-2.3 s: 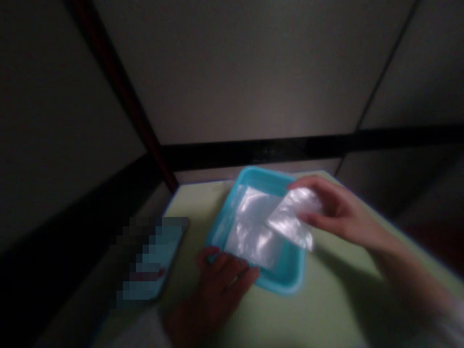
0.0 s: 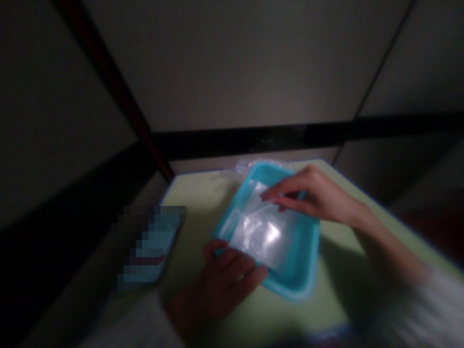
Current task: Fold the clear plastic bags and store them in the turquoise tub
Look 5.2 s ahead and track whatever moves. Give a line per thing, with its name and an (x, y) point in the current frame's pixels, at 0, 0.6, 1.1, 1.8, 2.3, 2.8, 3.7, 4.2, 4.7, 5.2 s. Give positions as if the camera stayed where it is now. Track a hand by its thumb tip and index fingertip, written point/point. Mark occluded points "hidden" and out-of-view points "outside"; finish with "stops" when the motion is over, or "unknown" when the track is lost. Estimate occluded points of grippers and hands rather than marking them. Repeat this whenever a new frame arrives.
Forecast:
turquoise plastic tub: (268, 230) (267, 230) (268, 231) (267, 232) (268, 231) (267, 231) (251, 210) (212, 191) (210, 186) (211, 183)
small folded clear plastic bag: (267, 224) (268, 224) (263, 229) (263, 232) (262, 222) (262, 229) (254, 212) (218, 189) (216, 183) (214, 181)
thin clear plastic bag: hidden hidden hidden hidden hidden hidden hidden (279, 194) (281, 197) (270, 219)
left hand: (252, 272)/(262, 274) (251, 274)/(262, 276) (248, 277)/(260, 277) (246, 276)/(260, 277) (245, 276)/(259, 280) (242, 273)/(258, 278) (241, 250)/(250, 249) (218, 211)/(217, 207) (219, 202)/(218, 197) (232, 220)/(237, 207)
right hand: (271, 204)/(262, 205) (273, 201)/(263, 193) (278, 234)/(238, 214) (265, 221)/(244, 213) (272, 251)/(266, 259) (269, 230)/(257, 244) (282, 176)/(278, 177) (298, 194)/(292, 195) (293, 205)/(292, 203) (286, 210)/(284, 214)

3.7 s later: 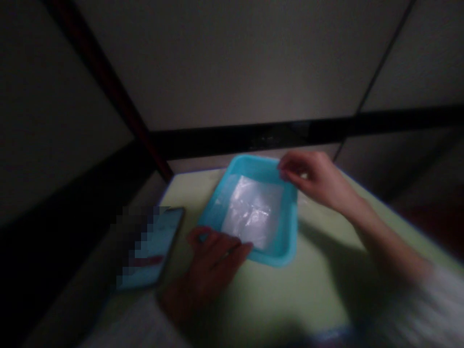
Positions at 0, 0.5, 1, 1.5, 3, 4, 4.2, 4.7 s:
turquoise plastic tub: (250, 209) (210, 190) (208, 184) stops
small folded clear plastic bag: (253, 211) (217, 188) (214, 181) stops
thin clear plastic bag: hidden (279, 191) (282, 195) (270, 217) (271, 229) (284, 245) (286, 245) (284, 261)
left hand: (241, 250)/(250, 249) (217, 210)/(216, 206) (218, 201)/(217, 195) (231, 219)/(236, 206) (230, 208)/(243, 208) (251, 242)/(251, 223) (249, 241)/(247, 225) (238, 225)/(240, 222)
right hand: (282, 173)/(278, 175) (298, 192)/(292, 193) (293, 203)/(292, 201) (287, 208)/(285, 212) (285, 203)/(298, 204) (289, 195)/(298, 195) (296, 194)/(299, 191) (273, 260)/(258, 223)

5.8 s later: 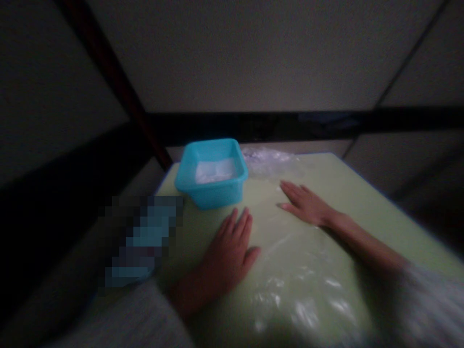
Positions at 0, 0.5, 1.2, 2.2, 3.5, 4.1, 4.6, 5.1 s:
thin clear plastic bag: (290, 259) (284, 258) (282, 259) (279, 263) (276, 260) (273, 260) (273, 260) (278, 261)
left hand: (258, 250)/(253, 220) (254, 247)/(249, 213) (258, 250)/(246, 215) outside/(332, 320) outside/(339, 340) outside outside outside
right hand: (280, 207)/(280, 186) (286, 205)/(285, 184) (271, 228)/(266, 198) (266, 261)/(256, 220) (277, 227)/(270, 194) (275, 227)/(269, 198) (281, 217)/(276, 191) (290, 225)/(290, 195)

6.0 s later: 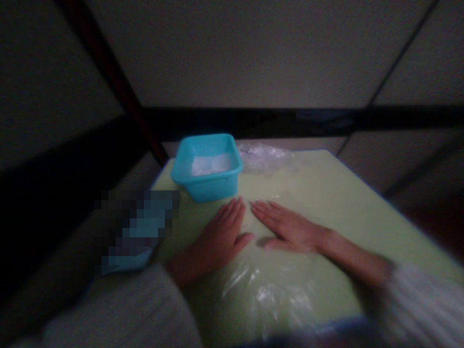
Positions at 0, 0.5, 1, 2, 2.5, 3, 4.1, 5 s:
right hand: (263, 251)/(252, 211) (277, 229)/(271, 197) (284, 217)/(281, 186) (293, 216)/(286, 192) (287, 191)/(286, 192) (289, 193)/(289, 194) (282, 224)/(265, 205) (284, 248)/(268, 207)

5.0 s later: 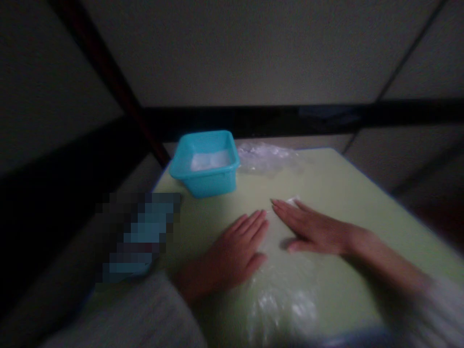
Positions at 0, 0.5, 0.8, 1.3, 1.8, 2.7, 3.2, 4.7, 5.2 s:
thin clear plastic bag: (279, 260) (280, 260) (280, 260) (275, 257) (272, 247) (269, 243) (268, 243) (271, 231) (267, 231)
left hand: (262, 258)/(270, 228) (263, 258)/(271, 228) (264, 258)/(272, 226) (244, 233)/(252, 209) (244, 232)/(250, 207) (251, 243)/(259, 220) (249, 241)/(258, 222) (257, 254)/(257, 266) (249, 237)/(251, 244)
right hand: (289, 252)/(272, 209) (301, 225)/(290, 193) (301, 224)/(291, 193) (299, 220)/(291, 192) (300, 213)/(297, 187) (276, 230)/(264, 197) (276, 232)/(267, 198) (292, 213)/(284, 190) (282, 240)/(287, 236)

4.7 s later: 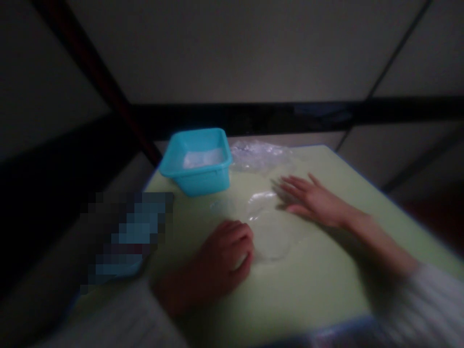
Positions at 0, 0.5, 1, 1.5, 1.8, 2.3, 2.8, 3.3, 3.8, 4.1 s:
left hand: (250, 251)/(250, 263) (242, 235)/(245, 242) (241, 229)/(244, 236) (247, 233)/(255, 225) (266, 282)/(277, 240) (266, 294)/(284, 250) (245, 241)/(253, 218) (235, 230)/(242, 214) (229, 223)/(234, 206) (229, 222)/(233, 206)
right hand: (286, 210)/(278, 188) (275, 236)/(280, 233) (274, 244)/(282, 237) (279, 253)/(286, 242) (281, 254)/(287, 242) (283, 258)/(288, 243) (284, 227)/(288, 227) (287, 216)/(279, 219) (293, 208)/(287, 211) (315, 212)/(302, 214)

